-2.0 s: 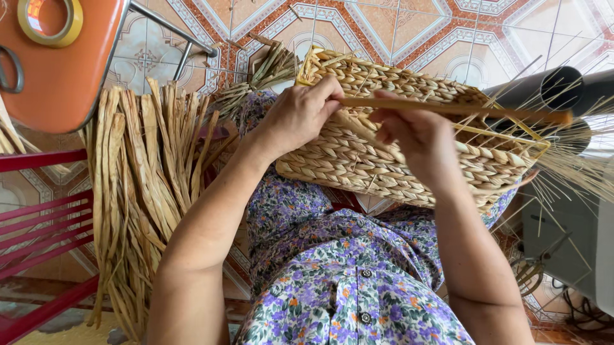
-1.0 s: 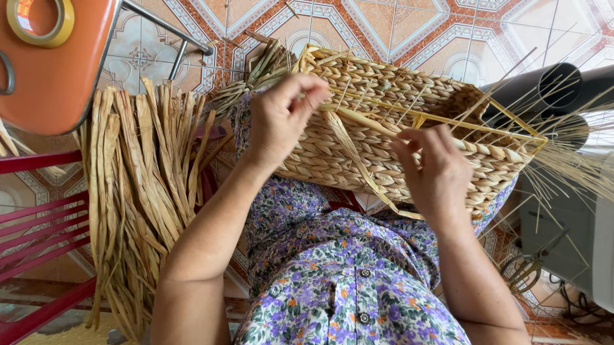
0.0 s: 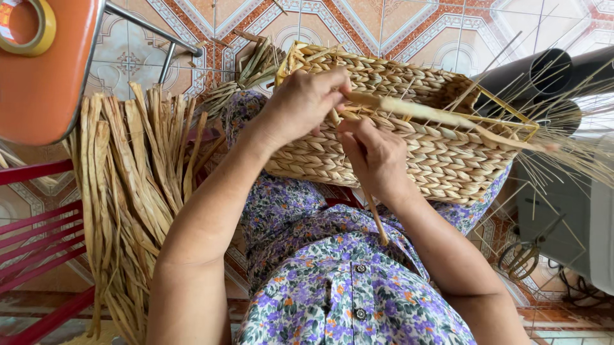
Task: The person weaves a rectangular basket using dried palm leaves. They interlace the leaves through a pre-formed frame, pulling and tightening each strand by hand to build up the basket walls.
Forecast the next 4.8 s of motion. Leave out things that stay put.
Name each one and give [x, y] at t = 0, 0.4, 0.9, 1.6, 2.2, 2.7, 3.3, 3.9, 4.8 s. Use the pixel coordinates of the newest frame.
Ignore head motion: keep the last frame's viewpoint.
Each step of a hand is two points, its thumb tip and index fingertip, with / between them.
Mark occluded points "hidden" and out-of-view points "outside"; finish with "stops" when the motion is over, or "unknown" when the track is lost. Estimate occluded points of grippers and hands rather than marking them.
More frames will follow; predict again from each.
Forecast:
short orange-brown dried leaf strand: [369, 196] [362, 172] [416, 156] [420, 99] [394, 118] [387, 131] [396, 130] [377, 132] [381, 163]
long tan dried leaf strand: [441, 116] [390, 128] [392, 127] [449, 203] [382, 182] [384, 178] [374, 140] [485, 126] [414, 136]
left hand: [343, 93]/[342, 97] [344, 102]/[346, 101] [344, 113]/[346, 98] [356, 106]/[352, 105] [359, 114]/[360, 113] [357, 108]/[364, 106] [363, 107]/[362, 105] [359, 102]/[361, 102] [362, 105]/[364, 97]
right hand: [350, 128]/[353, 119] [399, 144]/[415, 139] [384, 162]/[378, 154] [355, 135]/[355, 125] [411, 118]/[422, 113] [401, 144]/[401, 142] [382, 150]/[383, 146] [390, 107]/[387, 104] [419, 144]/[423, 134]

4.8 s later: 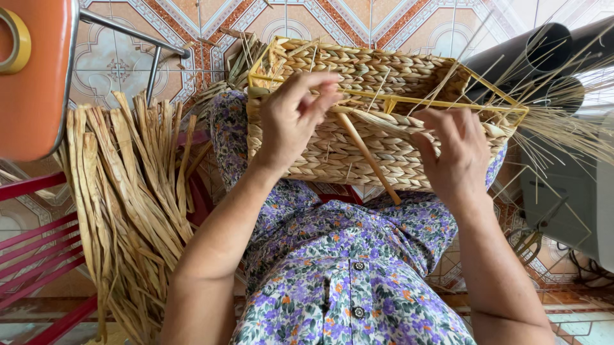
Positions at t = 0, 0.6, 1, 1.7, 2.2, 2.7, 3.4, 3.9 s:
short orange-brown dried leaf strand: [369, 158] [406, 93] [397, 113] [408, 119] hidden hidden hidden [386, 140]
long tan dried leaf strand: [401, 128] [397, 141] [394, 148] [389, 151] [447, 84] [447, 77] [438, 81] [460, 90]
left hand: [343, 100]/[345, 91] [364, 105]/[361, 104] [372, 101]/[370, 103] [366, 113]/[365, 96] [372, 147]/[369, 130] [377, 126]/[374, 104] [381, 111]/[372, 103] [375, 103]/[372, 97]
right hand: [407, 136]/[410, 126] [389, 110]/[387, 93] [399, 124]/[412, 106] [397, 165]/[403, 162] [393, 115]/[396, 105] [402, 111]/[405, 105] [390, 103]/[406, 101] [407, 107]/[420, 108]

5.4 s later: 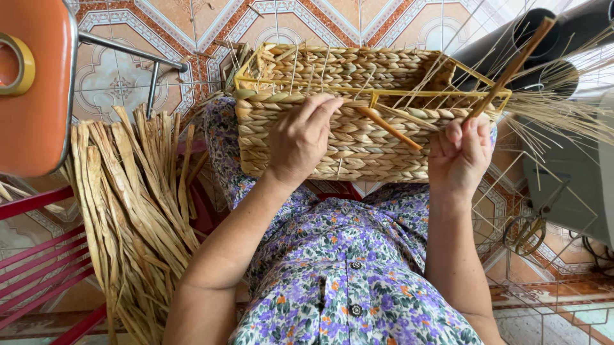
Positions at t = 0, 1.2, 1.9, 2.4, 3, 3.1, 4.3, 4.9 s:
rectangular woven basket: [366, 113] [353, 115] [357, 116] [369, 106] [369, 106] [369, 106] [362, 109] [365, 108]
short orange-brown dried leaf strand: [389, 127] [398, 97] [393, 106] [421, 91] [421, 91] [421, 91] [412, 98] hidden
long tan dried leaf strand: [485, 101] [434, 183] [405, 140] [405, 140] [405, 140] [405, 140] [424, 147] [424, 151]
wide dried leaf strand: hidden hidden hidden hidden [106, 170] [58, 166] hidden [504, 154]
left hand: [330, 109]/[337, 99] [373, 100]/[372, 101] [357, 98]/[365, 86] [96, 162]/[92, 156] [108, 173]/[108, 180] [62, 172]/[76, 176] [388, 101]/[389, 89] [381, 117]/[382, 111]
right hand: [474, 121]/[470, 128] [376, 121]/[377, 116] [427, 116]/[433, 107] [514, 121]/[512, 120] [484, 117]/[480, 114] [486, 117]/[480, 115] [595, 157]/[608, 156] [404, 107]/[408, 94]

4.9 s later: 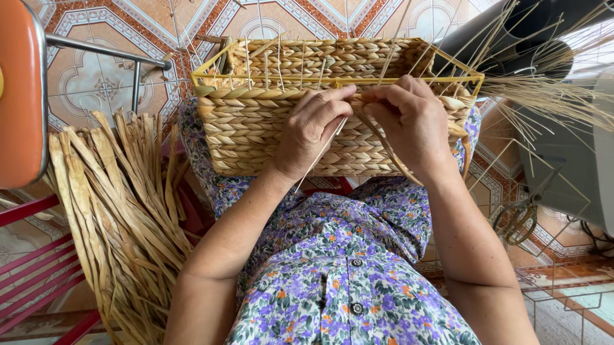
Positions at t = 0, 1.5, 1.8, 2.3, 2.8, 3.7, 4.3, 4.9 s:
long tan dried leaf strand: [389, 149] [433, 103] [409, 108] [438, 106] [422, 125] [400, 152] [395, 129] [469, 59]
wide dried leaf strand: [464, 149] [380, 129] [413, 155] [382, 117] [485, 137] [432, 113] [462, 107] [495, 128]
left hand: [348, 117]/[347, 112] [377, 95]/[375, 96] [378, 101]/[382, 96] [365, 96]/[367, 71] [388, 103]/[386, 103] [385, 100]/[390, 102] [388, 101]/[385, 87] [388, 98]/[387, 94]
right hand: [370, 106]/[372, 93] [391, 123]/[392, 116] [421, 118]/[433, 108] [380, 137]/[396, 112] [400, 114]/[402, 106] [429, 122]/[441, 102] [406, 140]/[416, 132] [416, 99]/[419, 87]

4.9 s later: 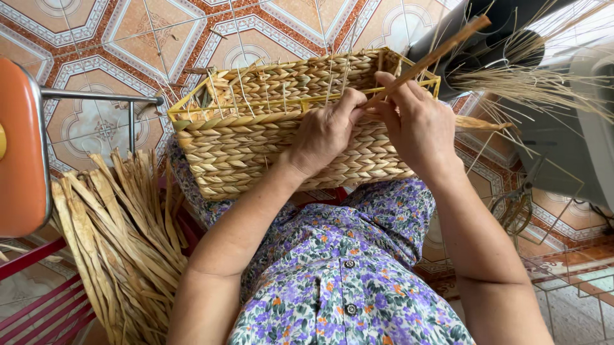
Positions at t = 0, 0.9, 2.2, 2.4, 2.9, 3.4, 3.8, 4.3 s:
long tan dried leaf strand: [427, 60] [409, 104] [409, 147] [410, 149] [406, 147] [400, 149] [389, 133] [411, 96]
wide dried leaf strand: [465, 122] [407, 129] [475, 93] [474, 113] [460, 115] [434, 116] [448, 108] [409, 115]
left hand: [360, 106]/[358, 103] [361, 95]/[361, 89] [386, 95]/[386, 95] [388, 99]/[384, 97] [392, 103]/[388, 102] [394, 103]/[400, 97] [390, 106]/[386, 93] [394, 103]/[394, 98]
right hand: [386, 103]/[386, 92] [426, 108]/[445, 100] [452, 125]/[446, 99] [460, 143]/[462, 102] [565, 159]/[601, 84] [445, 123]/[443, 121] [415, 147]/[391, 145] [417, 99]/[415, 94]

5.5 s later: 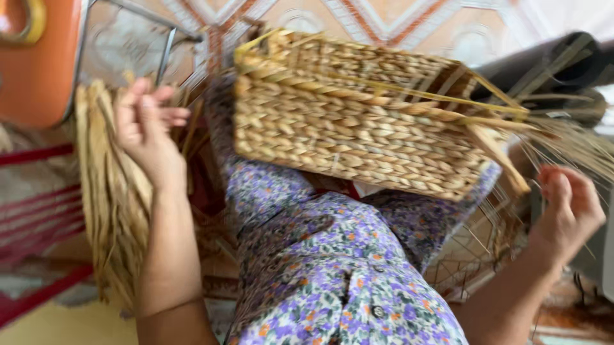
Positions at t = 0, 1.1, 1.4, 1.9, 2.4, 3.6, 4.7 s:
rectangular woven basket: [374, 115] [374, 115] [374, 115] [374, 115] [374, 115] [372, 113] [363, 108]
wide dried leaf strand: [497, 155] [497, 155] [497, 155] [497, 155] [497, 155] [516, 165] [500, 134]
long tan dried leaf strand: hidden [94, 115] [257, 62] [451, 163] [435, 138] [519, 136] [476, 145]
left hand: [149, 99]/[151, 87] [109, 148]/[108, 139] [218, 141]/[229, 133] [363, 184]/[369, 169] [357, 141]/[366, 136] [473, 128]/[488, 117] [476, 115]/[480, 108]
right hand: [558, 176]/[552, 171] [572, 180]/[569, 169] [474, 177]/[478, 158] [472, 166]/[457, 188] unknown

